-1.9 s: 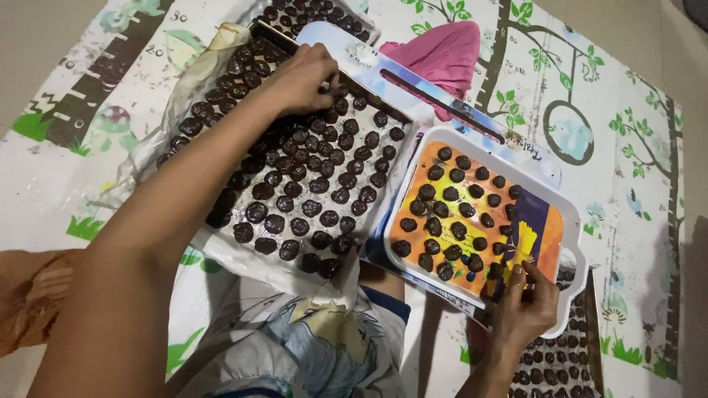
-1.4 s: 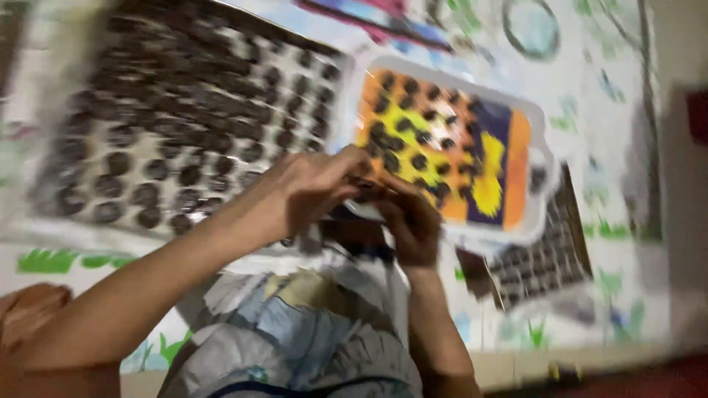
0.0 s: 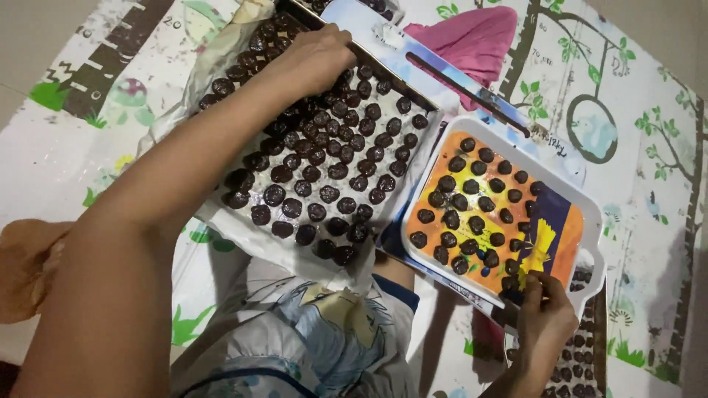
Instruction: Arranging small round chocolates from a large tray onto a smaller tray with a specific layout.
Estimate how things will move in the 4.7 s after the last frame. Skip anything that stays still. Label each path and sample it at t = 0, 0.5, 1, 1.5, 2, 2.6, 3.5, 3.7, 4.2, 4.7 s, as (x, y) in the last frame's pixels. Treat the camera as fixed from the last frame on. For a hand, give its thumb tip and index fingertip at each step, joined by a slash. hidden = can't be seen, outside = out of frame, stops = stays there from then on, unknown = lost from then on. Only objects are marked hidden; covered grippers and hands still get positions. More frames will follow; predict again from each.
small round dark chocolate: hidden hidden hidden hidden hidden hidden hidden (353, 86) (370, 83) (416, 253)
left hand: (329, 72)/(328, 72) (332, 68)/(348, 51) (354, 73)/(347, 64) (340, 96)/(342, 86) (342, 88)/(348, 74) (354, 102)/(356, 91) (354, 103)/(360, 93) (345, 107)/(344, 96) (380, 97)/(401, 57) (427, 272)/(453, 216)
right hand: (536, 280)/(530, 276) (530, 278)/(526, 275) (531, 280)/(526, 278) (531, 278)/(525, 275) (549, 274)/(547, 266) (655, 310)/(656, 307) (561, 273)/(562, 267) (558, 270)/(562, 266) (544, 270)/(537, 253) (450, 272)/(441, 256)

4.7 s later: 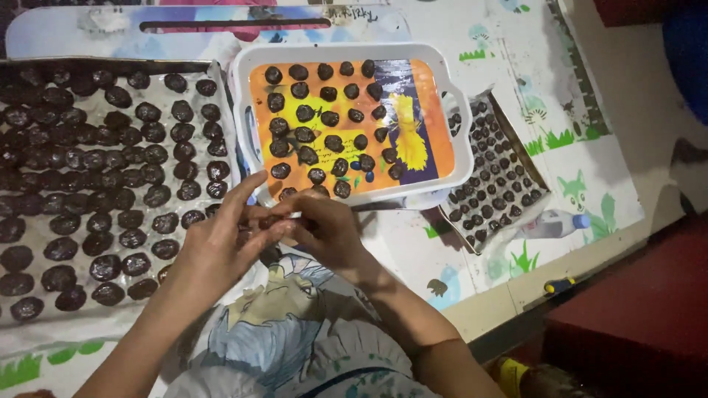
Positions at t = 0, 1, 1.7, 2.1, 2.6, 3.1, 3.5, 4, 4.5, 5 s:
small round dark chocolate: (269, 221) (388, 183) (366, 183) stops
small round dark chocolate: hidden hidden hidden hidden (65, 84) (252, 177) (269, 172) (416, 61) (416, 62) (396, 63)
right hand: (280, 227)/(274, 214) (391, 175)/(388, 180) (362, 183)/(369, 169) (356, 189)/(355, 180) (359, 187)/(358, 179) (270, 180)/(261, 160) (271, 176)/(265, 164) (409, 56)/(415, 62) (419, 49)/(423, 58) (392, 47)/(405, 32)

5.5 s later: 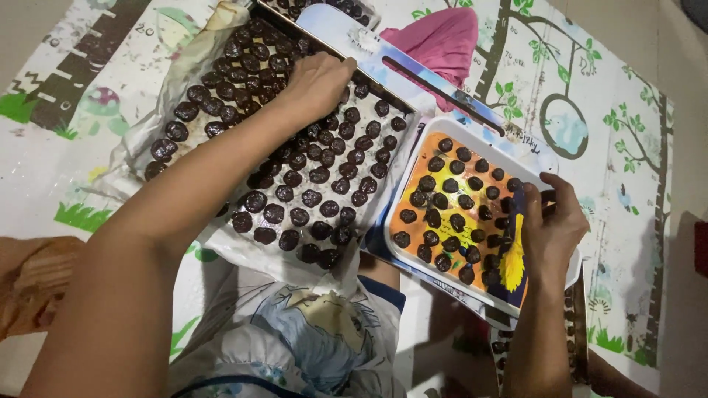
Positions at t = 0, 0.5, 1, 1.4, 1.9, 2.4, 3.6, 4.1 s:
small round dark chocolate: hidden (350, 77) (410, 205) (538, 224) hidden hidden (537, 227) (537, 227)
left hand: (317, 81)/(337, 90) (342, 95)/(349, 88) (410, 219)/(432, 185) (327, 137)/(335, 113) (302, 89)/(294, 80) (329, 99)/(335, 85) (314, 120)/(316, 106) (303, 91)/(317, 69)
right hand: (532, 184)/(541, 176) (511, 191)/(520, 178) (415, 208)/(419, 194) (548, 219)/(540, 220) (547, 214)/(543, 218) (529, 236)/(541, 223) (409, 217)/(406, 222) (333, 103)/(329, 88)

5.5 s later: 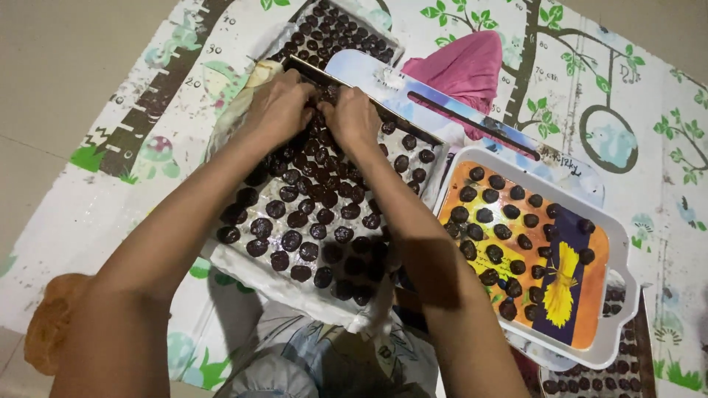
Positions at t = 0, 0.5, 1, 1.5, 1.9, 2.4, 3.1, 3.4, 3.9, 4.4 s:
small round dark chocolate: (586, 255) (586, 255) (586, 255) (586, 255) (586, 255) (586, 255) (580, 248) (573, 249) stops
small round dark chocolate: hidden (329, 92) (386, 114) (665, 295) (588, 284) (589, 279) hidden hidden hidden (574, 272)
small round dark chocolate: hidden (308, 104) (319, 114) (431, 186) (543, 258) (577, 288) (568, 302) stops
left hand: (304, 107)/(313, 108) (308, 120)/(312, 99) (321, 123)/(321, 110) (353, 137)/(356, 121) (535, 274)/(531, 256) (570, 296)/(571, 285) (578, 272)/(563, 271) (561, 248)/(548, 242) (569, 249)/(560, 246) (566, 253)/(592, 243)
right hand: (324, 107)/(333, 114) (329, 104)/(328, 95) (390, 125)/(387, 107) (667, 297)/(673, 288) (588, 288)/(599, 279) (587, 278)/(589, 268) (592, 245)/(589, 241) (607, 238)/(603, 232) (594, 228)/(595, 217) (576, 277)/(576, 267)

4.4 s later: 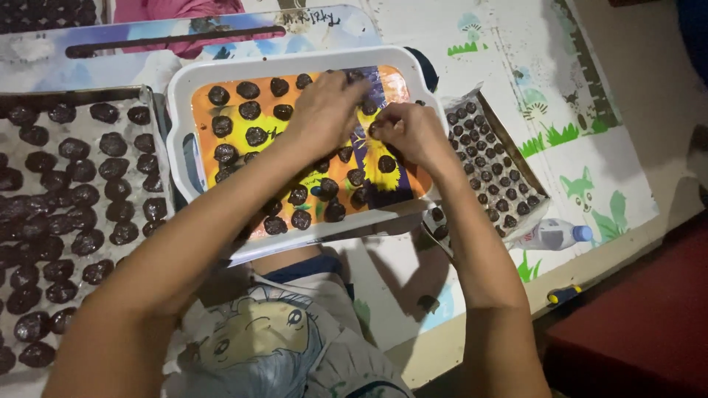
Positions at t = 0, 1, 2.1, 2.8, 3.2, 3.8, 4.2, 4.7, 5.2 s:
left hand: (353, 119)/(367, 92) (389, 192)/(403, 163) outside outside outside outside outside outside outside
right hand: (375, 136)/(374, 125) (409, 148)/(399, 147) (37, 181)/(35, 177) outside outside outside (21, 141)/(22, 144) (15, 148)/(25, 151) outside

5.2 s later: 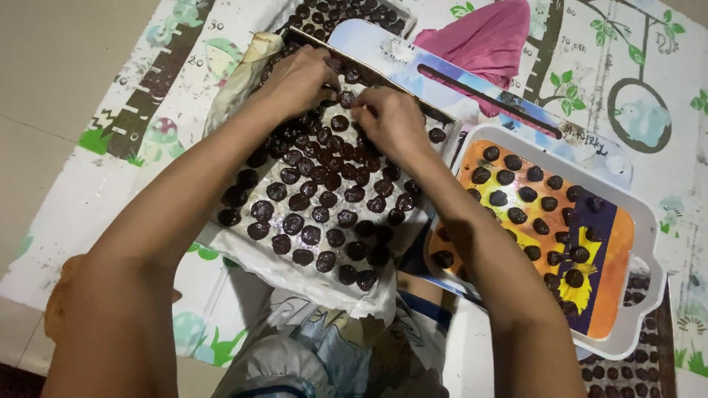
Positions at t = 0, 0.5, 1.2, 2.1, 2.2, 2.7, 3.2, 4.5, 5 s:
small round dark chocolate: hidden hidden (321, 85) (662, 242) (646, 227) (639, 212) (651, 224) stops
small round dark chocolate: hidden hidden (304, 74) (460, 140) (468, 153) (509, 195) (620, 251) (661, 254) (666, 266)
left hand: (334, 99)/(333, 90) (296, 91)/(305, 72) (310, 88)/(303, 73) (459, 155)/(470, 130) (466, 167)/(479, 142) (500, 202)/(511, 181) (583, 253)/(618, 215) unknown
right hand: (357, 112)/(352, 117) (316, 107)/(311, 100) (326, 98)/(324, 92) (666, 245)/(663, 239) (651, 232)/(646, 224) (654, 210)/(664, 196) (614, 256)/(616, 238) (651, 247)/(639, 242) outside

